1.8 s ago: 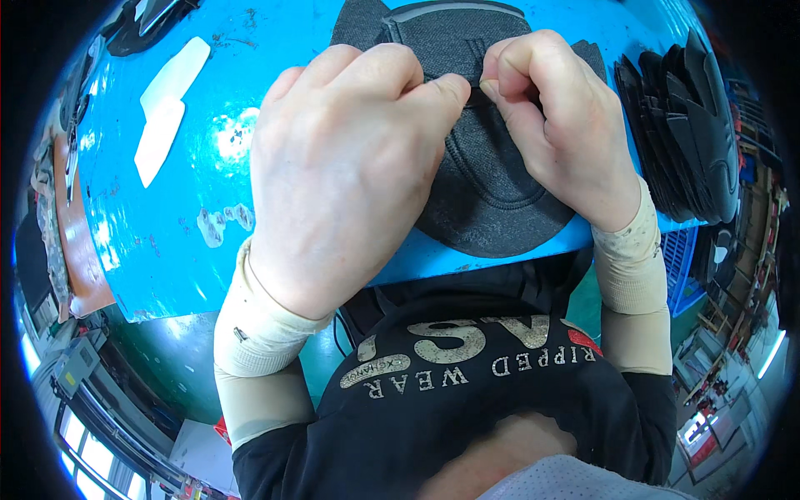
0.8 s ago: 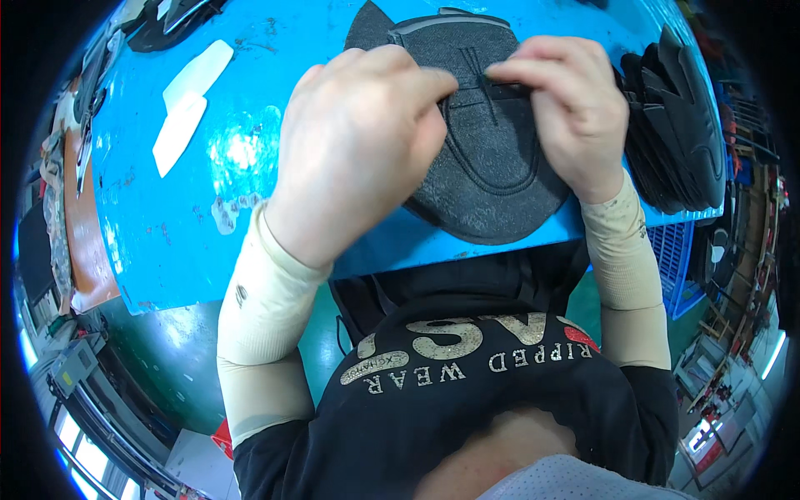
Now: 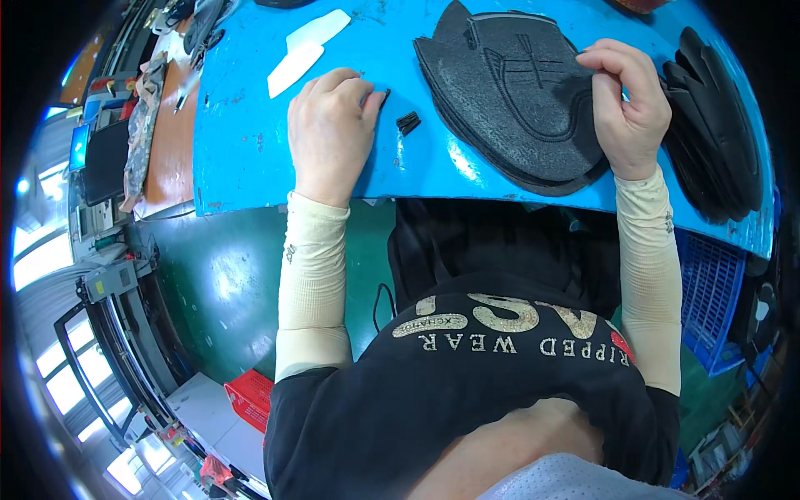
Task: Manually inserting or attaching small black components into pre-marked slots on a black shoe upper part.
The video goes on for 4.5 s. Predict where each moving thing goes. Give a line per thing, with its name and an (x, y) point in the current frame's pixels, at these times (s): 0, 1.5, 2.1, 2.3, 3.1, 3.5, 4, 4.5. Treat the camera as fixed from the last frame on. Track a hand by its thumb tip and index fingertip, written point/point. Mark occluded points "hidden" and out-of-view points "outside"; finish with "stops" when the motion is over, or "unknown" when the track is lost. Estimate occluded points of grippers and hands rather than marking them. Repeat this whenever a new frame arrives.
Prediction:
small bunch of black strips: (384, 96) (534, 109) (580, 138) (585, 145) (586, 155) (584, 139) (575, 128) (569, 119)
left hand: (371, 93)/(372, 79) (527, 108)/(527, 85) (573, 144)/(587, 128) (581, 153)/(591, 137) (577, 160)/(593, 142) (573, 144)/(593, 130) (558, 126)/(582, 110) (551, 125)/(565, 111)
right hand: (608, 69)/(587, 56) (547, 125)/(559, 114) (572, 149)/(585, 135) (576, 153)/(589, 139) (574, 161)/(587, 142) (589, 149)/(594, 135) (584, 135)/(608, 132) (595, 129)/(621, 132)

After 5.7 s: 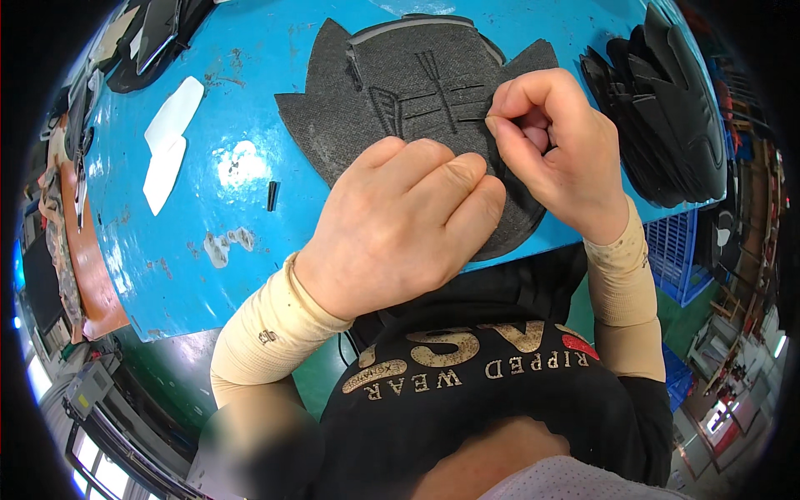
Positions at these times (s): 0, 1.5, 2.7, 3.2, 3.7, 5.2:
thin black strip: hidden hidden (466, 121) (436, 133) (444, 126) (444, 126)
left hand: (452, 208)/(480, 189) (445, 163)/(474, 140) (390, 177)/(408, 159) (399, 188)/(415, 169) (402, 176)/(429, 146) (255, 156)/(252, 140)
right hand: (496, 121)/(511, 103) (515, 130)/(498, 118) (500, 123)/(515, 99) (462, 126)/(469, 109) (488, 110)/(479, 92) (535, 112)/(527, 95)

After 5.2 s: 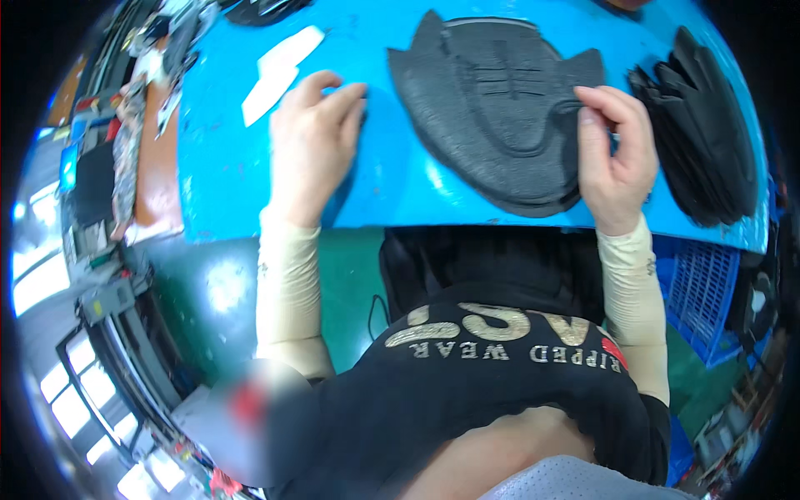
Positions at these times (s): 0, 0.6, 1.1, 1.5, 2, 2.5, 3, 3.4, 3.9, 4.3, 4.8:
small bunch of black strips: hidden (475, 105) (564, 108) (554, 128) (518, 108) hidden hidden hidden (536, 57) (536, 64) (523, 58)
thin black strip: hidden hidden hidden hidden (573, 83) (535, 95) (536, 80) hidden hidden hidden hidden
left hand: (358, 101)/(358, 88) (458, 110)/(463, 92) (545, 118)/(551, 95) (538, 145)/(548, 111) (516, 122)/(524, 78) (516, 155)/(541, 140) (505, 117)/(528, 93) (512, 101)/(528, 79) (513, 69)/(518, 43) (518, 77)/(524, 48) (511, 70)/(517, 43)
right hand: (589, 110)/(583, 92) (576, 116)/(585, 92) (566, 126)/(585, 113) (566, 136)/(594, 124) (589, 87)/(611, 86) (556, 95)/(571, 91) (570, 101)/(563, 88) (574, 103)/(565, 88) (543, 78)/(546, 51) (549, 83)/(556, 60) (559, 87)/(565, 54)

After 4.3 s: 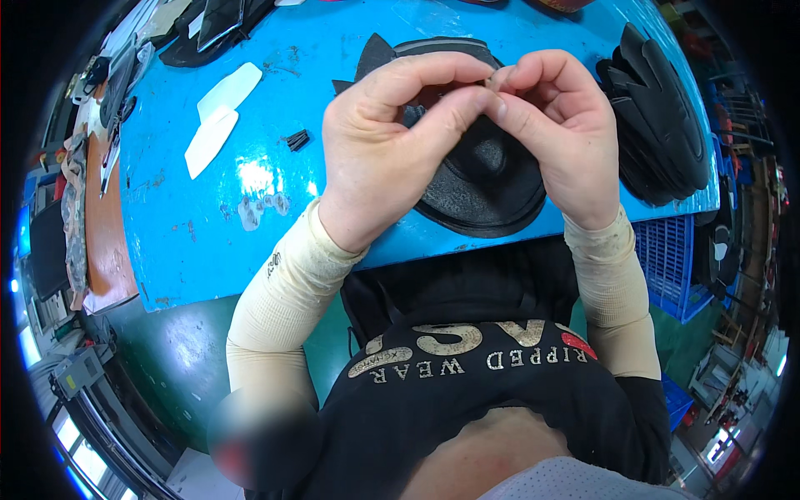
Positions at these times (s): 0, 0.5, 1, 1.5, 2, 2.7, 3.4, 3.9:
black shoe upper piece: (475, 147) (475, 147) (475, 147) (450, 127) (448, 126) (654, 101) (638, 96) (638, 96)
small bunch of black strips: (490, 84) (478, 79) hidden hidden hidden (390, 68) (396, 68) (400, 69)
left hand: (473, 100)/(478, 69) (465, 93)/(471, 64) (341, 40)/(345, 24) (327, 31)/(336, 15) (336, 33)/(342, 16) (374, 53)/(380, 37) (377, 80)/(386, 63) (365, 76)/(369, 53)
right hand: (503, 101)/(510, 77) (512, 104)/(516, 69) (506, 233)/(499, 196) (507, 204)/(502, 184) (509, 212)/(500, 192) (713, 169)/(710, 163) (427, 114)/(440, 95) (424, 93)/(441, 73)

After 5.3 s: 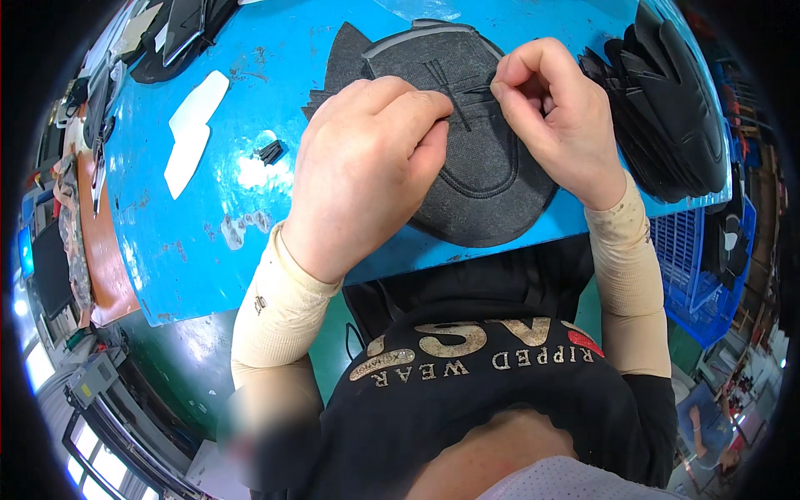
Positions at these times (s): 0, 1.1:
left hand: (431, 125)/(441, 110) (439, 127)/(465, 95)
right hand: (502, 86)/(514, 77) (508, 83)/(498, 67)

